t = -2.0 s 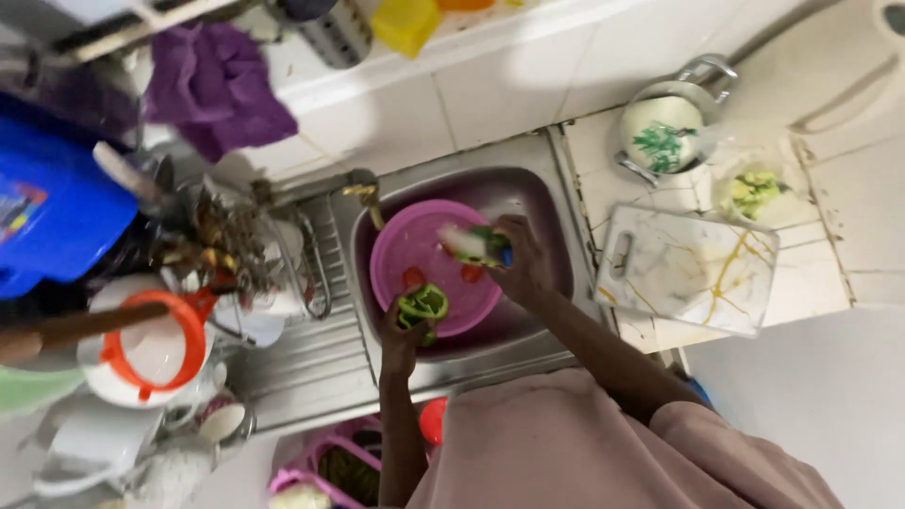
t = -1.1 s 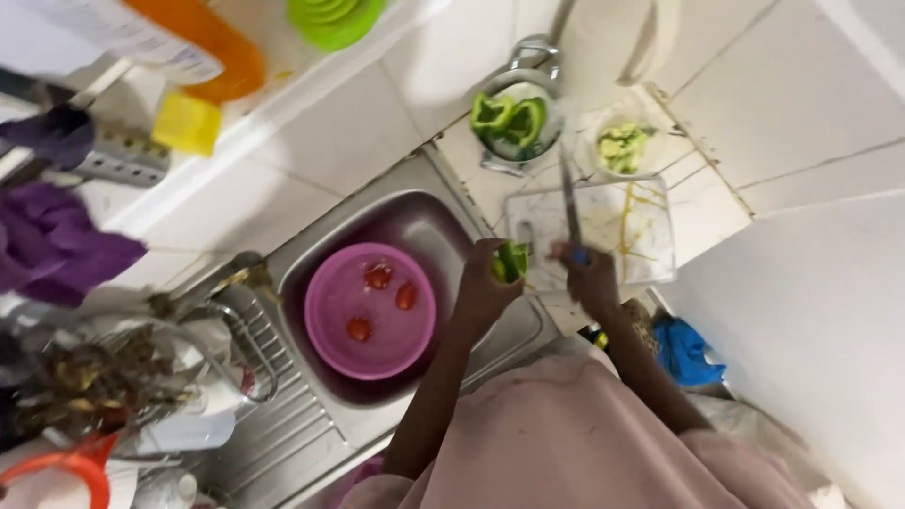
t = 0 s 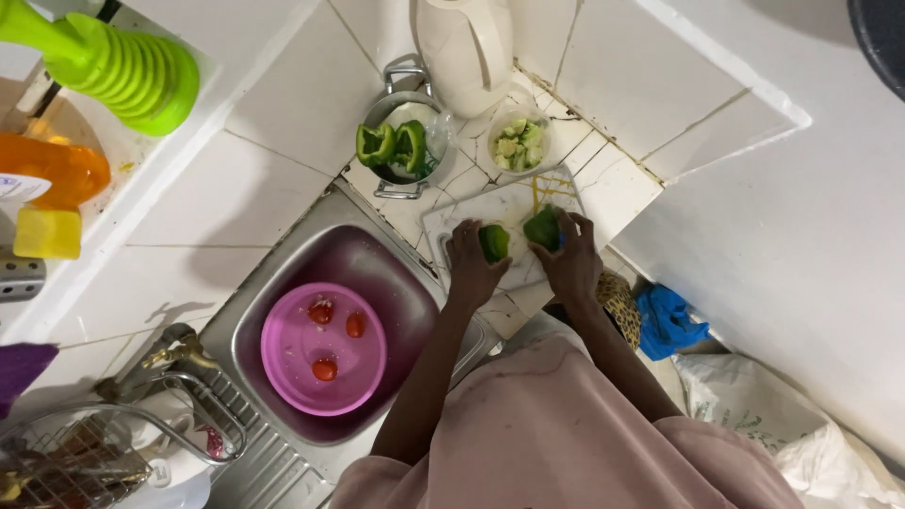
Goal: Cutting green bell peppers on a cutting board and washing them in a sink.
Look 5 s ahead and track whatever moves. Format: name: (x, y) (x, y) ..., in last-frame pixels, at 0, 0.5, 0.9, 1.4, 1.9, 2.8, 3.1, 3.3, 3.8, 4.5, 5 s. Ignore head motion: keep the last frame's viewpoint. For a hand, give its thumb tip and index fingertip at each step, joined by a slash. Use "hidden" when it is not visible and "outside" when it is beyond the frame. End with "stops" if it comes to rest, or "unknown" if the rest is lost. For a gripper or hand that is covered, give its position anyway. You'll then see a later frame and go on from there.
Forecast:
blue-handled kitchen knife: (545, 224) (543, 244) (536, 247) (515, 241) (524, 256) (518, 243) (522, 242) (524, 241) (515, 236) (511, 236) (513, 251)
left hand: (507, 259)/(481, 220) (508, 265)/(479, 236) (505, 253)/(476, 230) (504, 261)/(505, 240) (506, 257)/(508, 241) (507, 254)/(510, 237) (506, 256)/(509, 238) (507, 256)/(508, 237) (510, 256)/(509, 237) (502, 250)/(504, 230) (502, 250)/(496, 230)
right hand: (532, 243)/(560, 208) (550, 295)/(553, 258) (545, 289)/(550, 257) (530, 289)/(526, 252) (541, 299)/(527, 258) (529, 268)/(517, 236) (541, 281)/(528, 249) (543, 278)/(531, 247) (530, 266)/(520, 237) (527, 274)/(513, 241) (532, 287)/(521, 256)

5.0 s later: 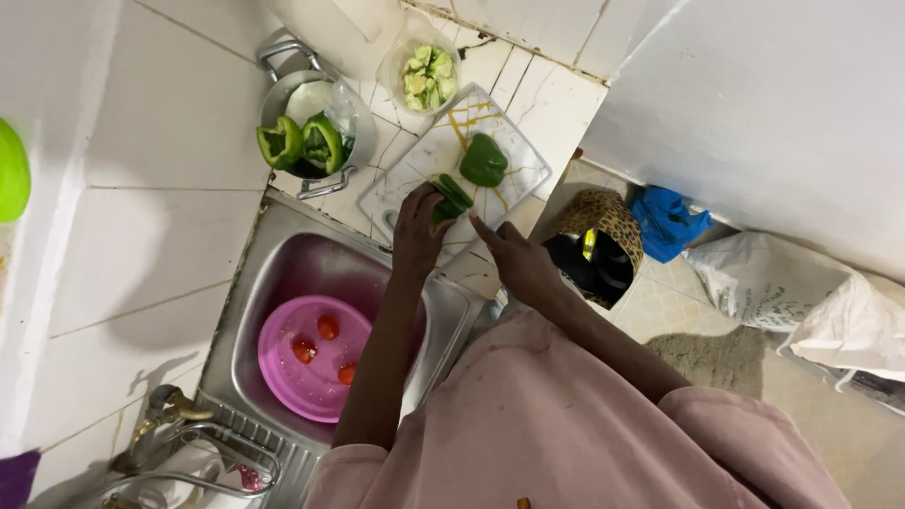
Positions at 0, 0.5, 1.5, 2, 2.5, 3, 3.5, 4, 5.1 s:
blue-handled kitchen knife: (465, 213) (456, 201) (443, 192) (462, 208) (444, 200) (444, 208) (452, 209) (446, 208) (466, 218)
right hand: (496, 244)/(475, 216) (484, 233)/(462, 204) (475, 227)/(451, 199) (495, 242)/(471, 214) (487, 246)/(464, 212) (485, 248)/(463, 218) (488, 246)/(460, 211) (481, 246)/(460, 213) (498, 255)/(474, 223)

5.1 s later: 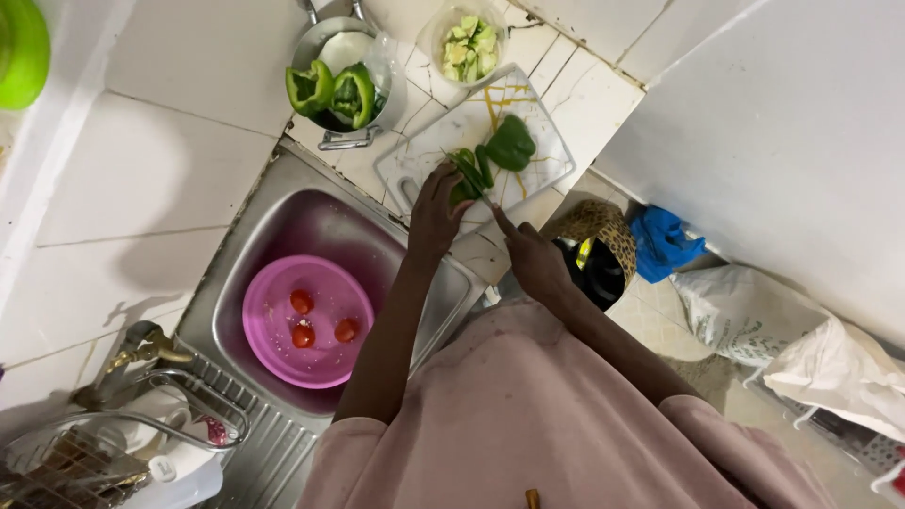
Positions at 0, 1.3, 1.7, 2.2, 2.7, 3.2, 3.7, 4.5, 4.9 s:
blue-handled kitchen knife: (486, 199) (453, 171) (476, 194) (477, 200) (478, 205) (462, 188) (471, 196) (471, 203) (462, 186)
right hand: (512, 242)/(494, 205) (485, 214)/(467, 183) (501, 236)/(483, 199) (501, 243)/(481, 205) (500, 245)/(482, 208) (491, 233)/(471, 193) (492, 241)/(476, 202) (489, 244)/(475, 204) (485, 234)/(471, 195)

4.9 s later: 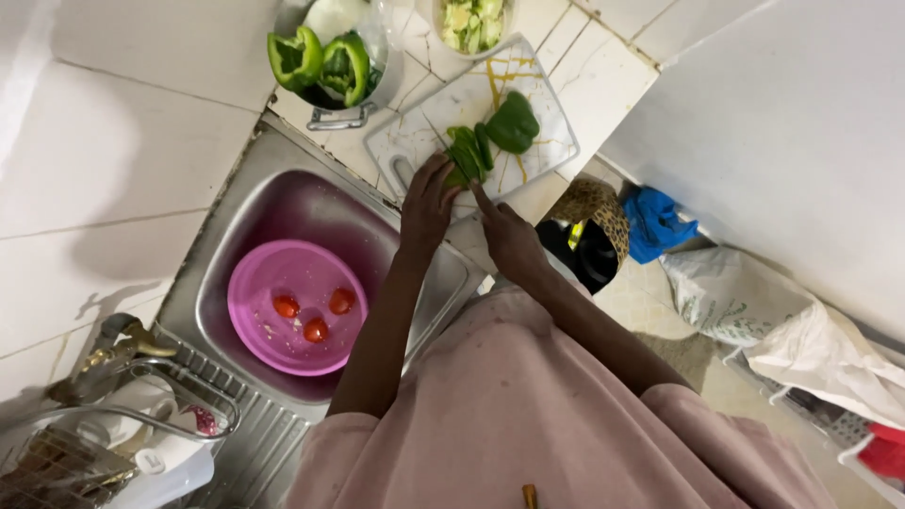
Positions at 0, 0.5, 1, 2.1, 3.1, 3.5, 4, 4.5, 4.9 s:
blue-handled kitchen knife: (462, 168) (461, 178) (462, 174) (453, 175) (457, 175) (460, 171) (462, 181) (453, 176) (466, 188)

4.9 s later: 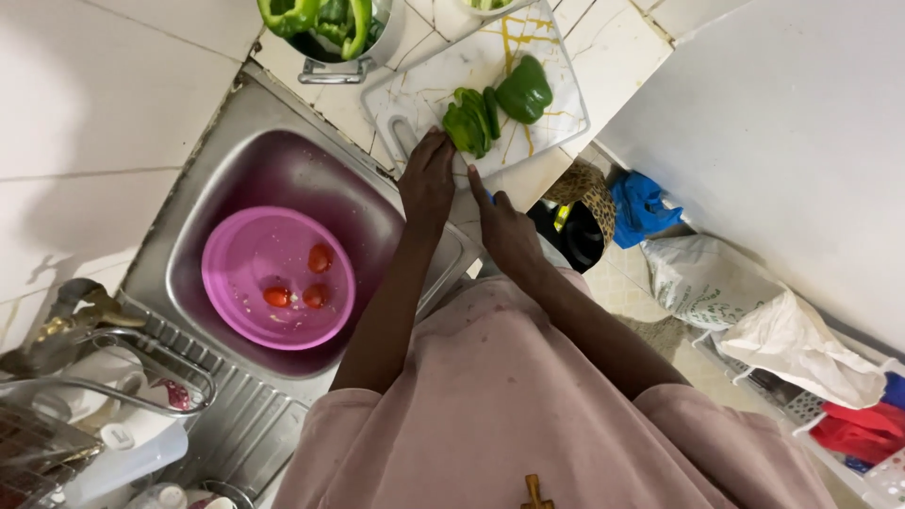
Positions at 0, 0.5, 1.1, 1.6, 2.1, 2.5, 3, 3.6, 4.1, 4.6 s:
blue-handled kitchen knife: (467, 164) (521, 154) (536, 152) (536, 169) (510, 142) (503, 151) (504, 136) (497, 139) (510, 145) (494, 137)
left hand: (450, 149)/(446, 137) (457, 142)/(489, 128) (457, 152)/(488, 122) (479, 153)/(484, 110) (479, 150)/(472, 113) (487, 146)/(469, 115) (485, 145)/(473, 117) (478, 130)/(468, 109) stops
right hand: (491, 213)/(470, 172) (537, 208)/(533, 167) (552, 213)/(549, 173) (549, 216)/(546, 177) (518, 187)/(514, 150) (515, 196)/(510, 154) (512, 183)/(509, 141) (509, 187)/(502, 144) (528, 207)/(515, 157) (517, 198)/(501, 145)

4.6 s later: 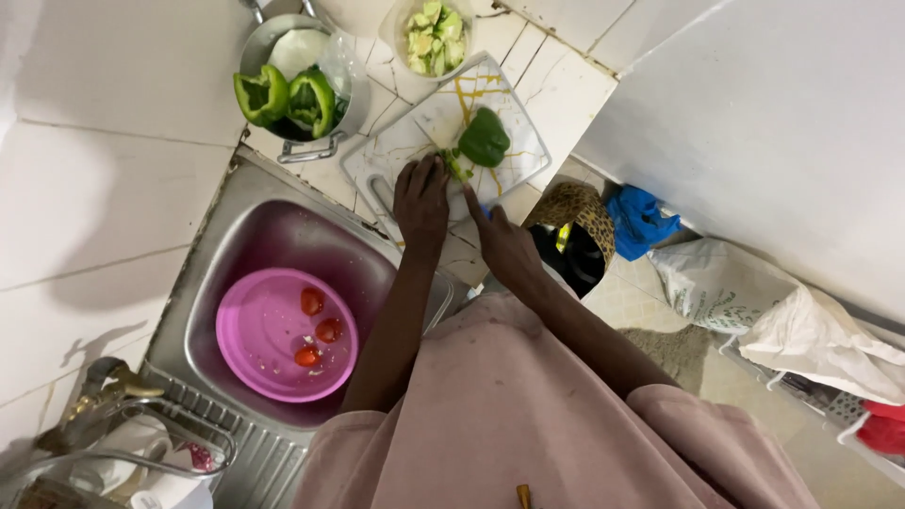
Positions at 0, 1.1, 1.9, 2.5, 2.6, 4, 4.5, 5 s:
blue-handled kitchen knife: (461, 180) (455, 180) (463, 188) (464, 192) (471, 180) (444, 169) (469, 197) (433, 165)
left hand: (447, 171)/(436, 157) (439, 174)/(431, 157) (436, 179)/(433, 158) (443, 178)/(435, 161) (441, 176)/(433, 159) (433, 178)/(426, 160) (436, 180)/(426, 164) (430, 177)/(418, 161)
right hand: (492, 232)/(467, 186) (491, 232)/(466, 190) (489, 232)/(471, 197) (495, 236)/(473, 198) (501, 233)/(479, 195) (465, 212)/(451, 175) (494, 237)/(476, 202) (458, 210)/(445, 176)

